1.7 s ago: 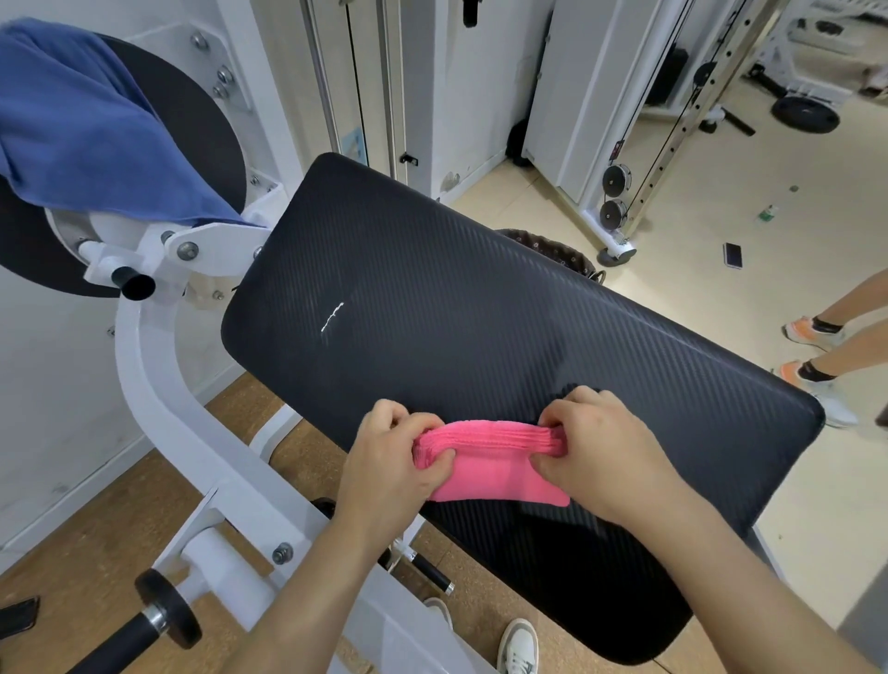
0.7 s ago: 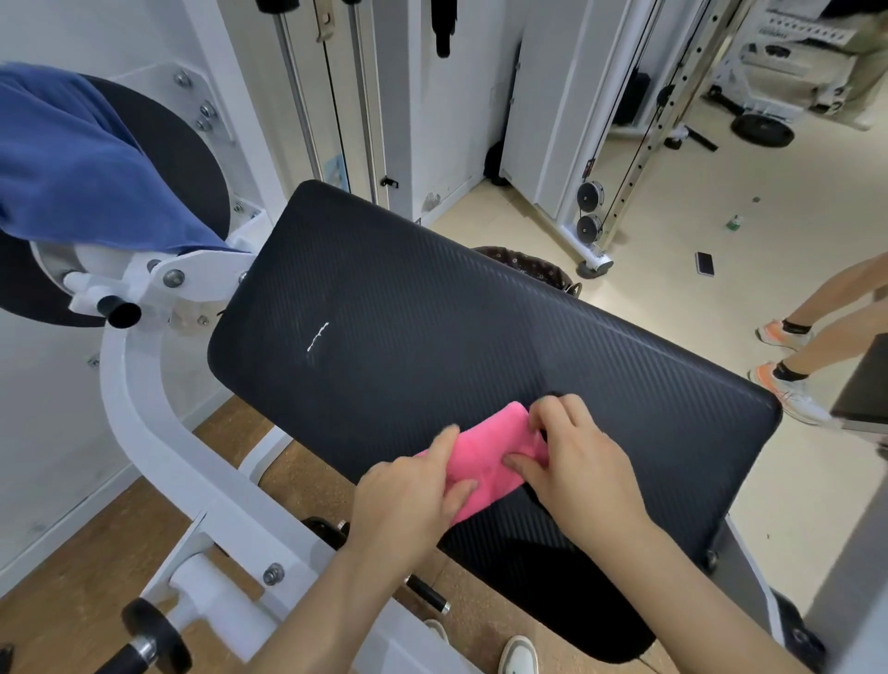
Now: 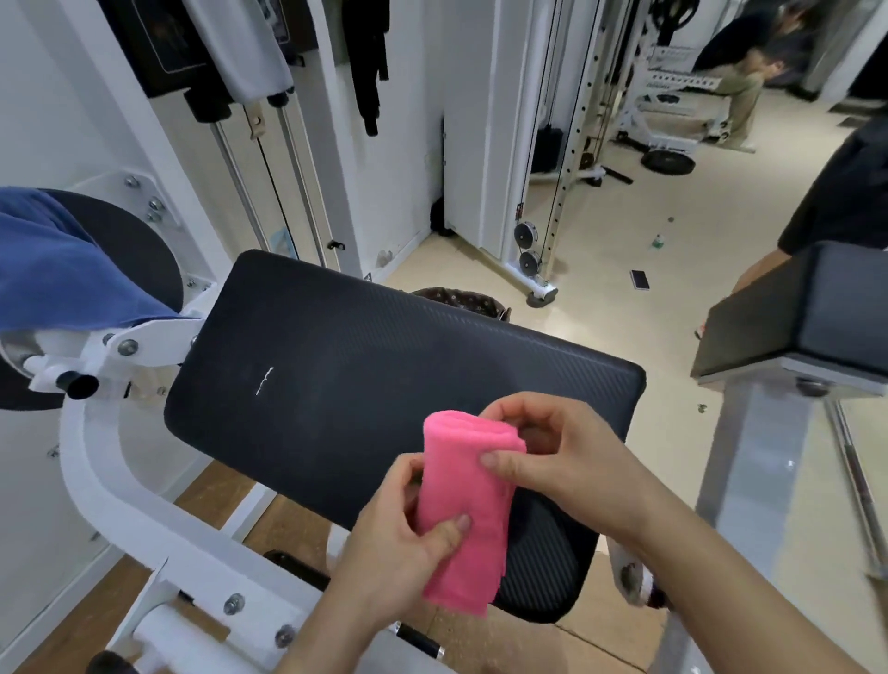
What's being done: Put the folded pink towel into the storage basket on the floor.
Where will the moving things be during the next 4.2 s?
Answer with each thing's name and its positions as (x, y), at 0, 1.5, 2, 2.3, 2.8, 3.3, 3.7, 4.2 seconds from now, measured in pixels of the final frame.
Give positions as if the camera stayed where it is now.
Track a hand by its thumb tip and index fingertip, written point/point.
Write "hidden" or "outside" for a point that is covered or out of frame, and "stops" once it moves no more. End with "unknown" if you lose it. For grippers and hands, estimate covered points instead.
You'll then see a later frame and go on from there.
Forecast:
folded pink towel: (468, 509) outside (730, 222) (639, 218) (479, 294) (453, 333) stops
left hand: (471, 517)/(453, 469) outside (703, 222)/(705, 219) (624, 222)/(599, 220) (466, 297)/(453, 297) (439, 339)/(436, 345) (431, 334)/(425, 337) (450, 329)/(429, 326)
right hand: (480, 462)/(475, 434) outside/(883, 272) (736, 206)/(722, 207) (654, 204)/(648, 201) (486, 272)/(480, 269) (454, 308)/(437, 313) (444, 313)/(428, 316) (437, 305)/(428, 310)

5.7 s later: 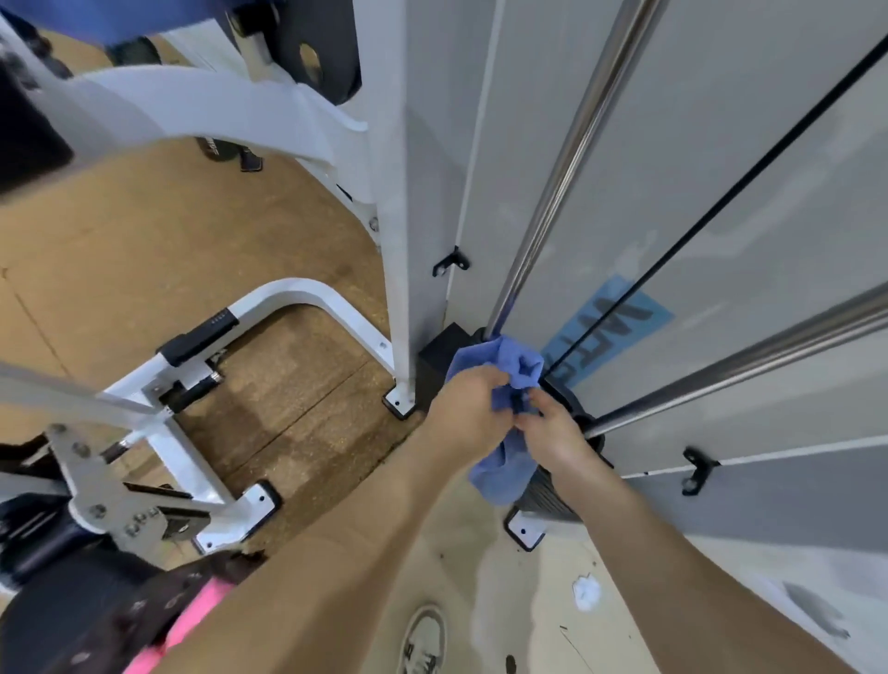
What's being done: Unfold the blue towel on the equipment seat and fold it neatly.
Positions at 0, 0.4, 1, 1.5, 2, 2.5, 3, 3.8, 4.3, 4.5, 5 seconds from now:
blue towel: (502, 414) (547, 566) hidden hidden hidden hidden hidden hidden hidden hidden outside
left hand: (504, 398)/(506, 386) (524, 490)/(534, 489) unknown
right hand: (517, 415)/(505, 408) (594, 512)/(589, 497) unknown

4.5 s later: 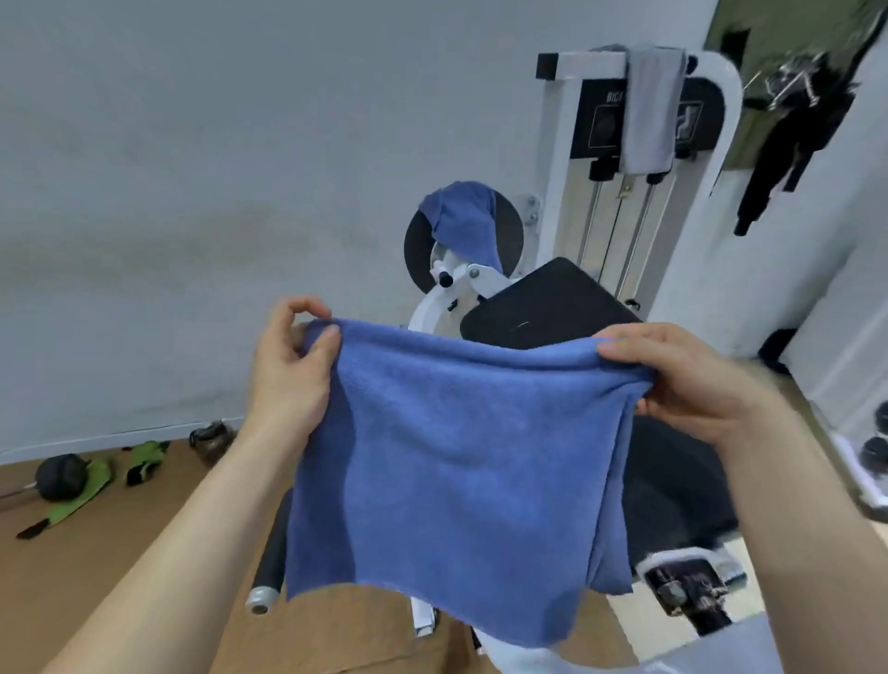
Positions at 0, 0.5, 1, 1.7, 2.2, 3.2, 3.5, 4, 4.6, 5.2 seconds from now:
blue towel: (462, 470) (537, 391) (553, 355) (565, 323) (559, 346) (595, 368) (594, 365) (592, 365) (574, 349) (536, 315)
left hand: (334, 331)/(334, 314) (478, 277)/(501, 260) (531, 267)/(555, 257) (579, 355)/(588, 357) (584, 460)/(586, 454) (641, 514)/(635, 509) (634, 498)/(637, 506) (565, 485)/(580, 491) (515, 429)/(522, 424) (463, 313)/(470, 312)
right hand: (586, 358)/(582, 369) (601, 352)/(604, 366) (618, 312)/(639, 323) (649, 357)/(657, 367) (624, 467)/(635, 447) (756, 407)/(766, 412) (679, 453)/(684, 429) (705, 496)/(703, 453) (714, 355)/(699, 345) (591, 238)/(591, 249)

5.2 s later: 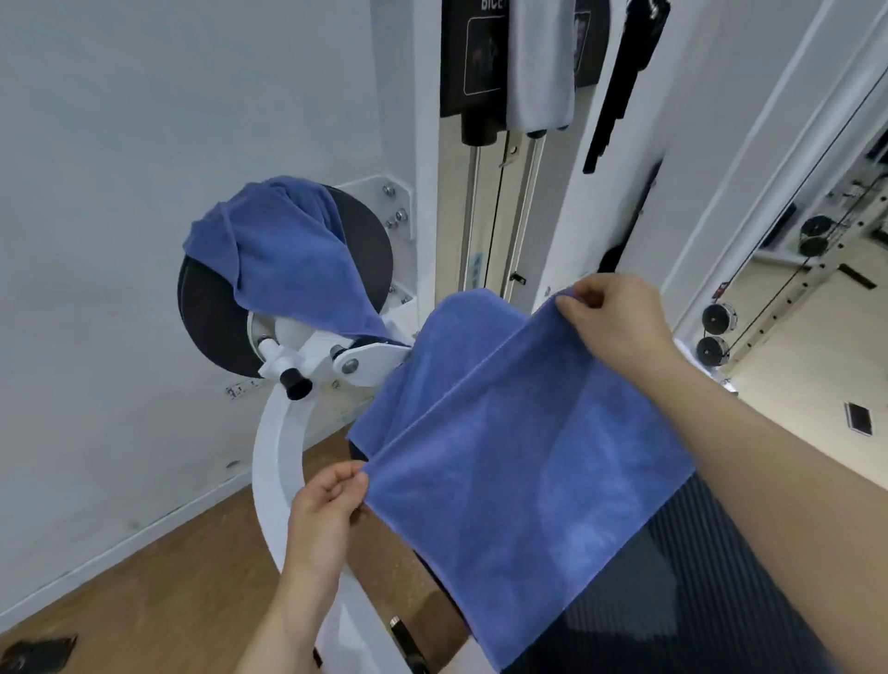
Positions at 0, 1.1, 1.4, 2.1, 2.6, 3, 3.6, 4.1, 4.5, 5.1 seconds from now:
blue towel: (513, 466) (493, 431) (478, 431) (476, 427) (471, 460) (640, 654) (612, 552) (621, 550) (610, 543) (607, 545)
left hand: (363, 478)/(377, 472) (378, 443)/(374, 446) (353, 413)/(352, 413) (343, 421)/(341, 413) (237, 391)/(257, 381) (466, 379)/(481, 381) (541, 367)/(547, 367) (521, 351)/(536, 354) (541, 355)/(548, 353) (551, 357)/(551, 345)
right hand: (562, 294)/(564, 310) (493, 285)/(497, 293) (474, 286)/(474, 292) (487, 282)/(486, 282) (691, 442)/(701, 448) outside (819, 534)/(815, 535) (825, 519)/(814, 529) (819, 514)/(803, 518) (825, 522)/(802, 507)

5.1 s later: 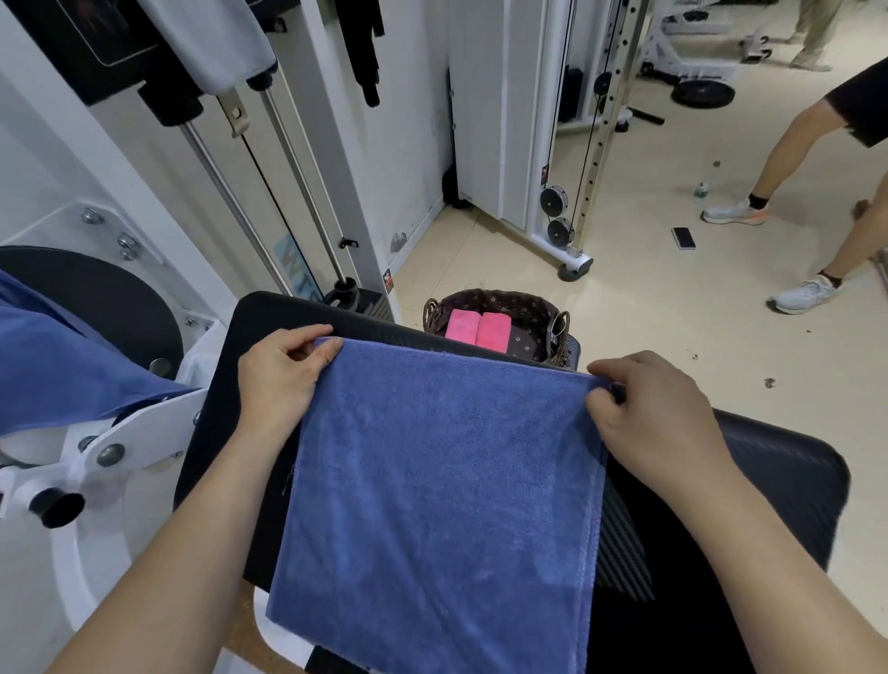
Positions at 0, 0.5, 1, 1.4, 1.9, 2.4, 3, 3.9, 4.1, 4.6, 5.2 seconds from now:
blue towel: (444, 503) (442, 506) (445, 476) (441, 475) (437, 479) (441, 474) (441, 488) (440, 440) (443, 432) (450, 430) (441, 435)
left hand: (337, 338)/(334, 325) (329, 361)/(328, 349) (351, 296)/(335, 280) (274, 522)/(264, 508) (284, 543)/(289, 546) (278, 541)/(251, 534) (272, 582)/(291, 567) (306, 349)/(313, 344) (313, 342)/(317, 340) (314, 336)/(315, 338) (318, 376)/(316, 355)
right hand: (602, 388)/(588, 379) (575, 393)/(573, 395) (610, 347)/(605, 323) (564, 639)/(575, 634) (560, 666)/outside outside outside (600, 391)/(581, 391) (593, 374)/(584, 384) (588, 367)/(589, 376) (576, 387)/(578, 373)

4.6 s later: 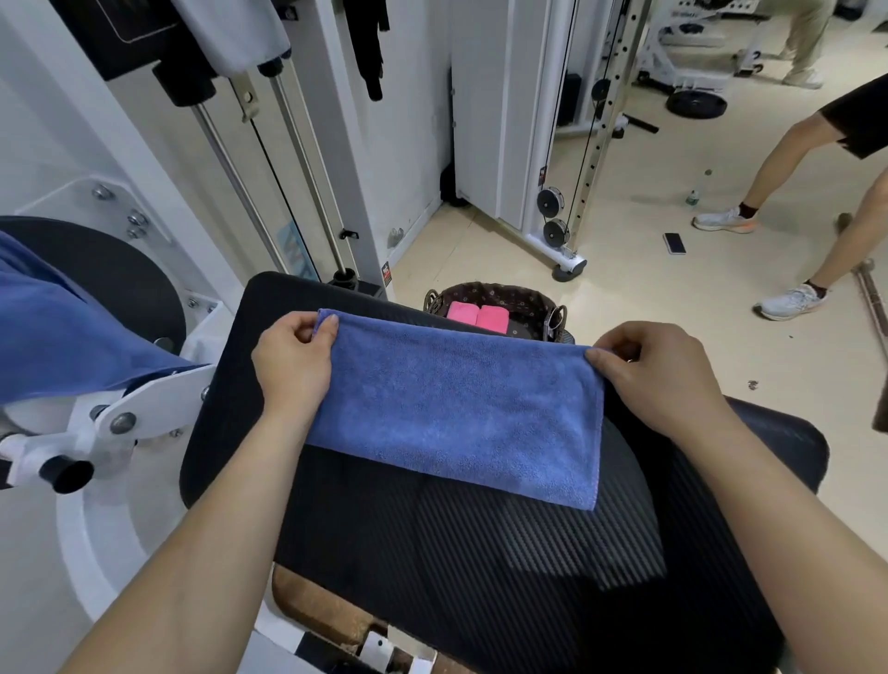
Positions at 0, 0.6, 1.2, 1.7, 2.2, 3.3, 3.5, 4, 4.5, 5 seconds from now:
blue towel: (458, 406) (450, 410) (370, 406) (440, 473) (448, 477) (443, 483) (423, 469) (273, 302) (433, 452) (438, 478)
left hand: (327, 314)/(327, 316) (329, 352)/(330, 331) (289, 584)/(298, 578) outside/(441, 660) (467, 557)/(404, 488) (422, 387)/(411, 379) (382, 393)/(372, 379) (281, 361)/(252, 324) (539, 539)/(510, 478) (521, 534)/(543, 518)
right hand: (592, 348)/(592, 357) (580, 366)/(583, 352) (479, 281)/(489, 289) (536, 354)/(492, 346) (384, 409)/(371, 404) (495, 368)/(491, 352) (468, 348)/(465, 341) (405, 286)/(379, 288) (578, 466)/(557, 480) (543, 461)/(522, 467)

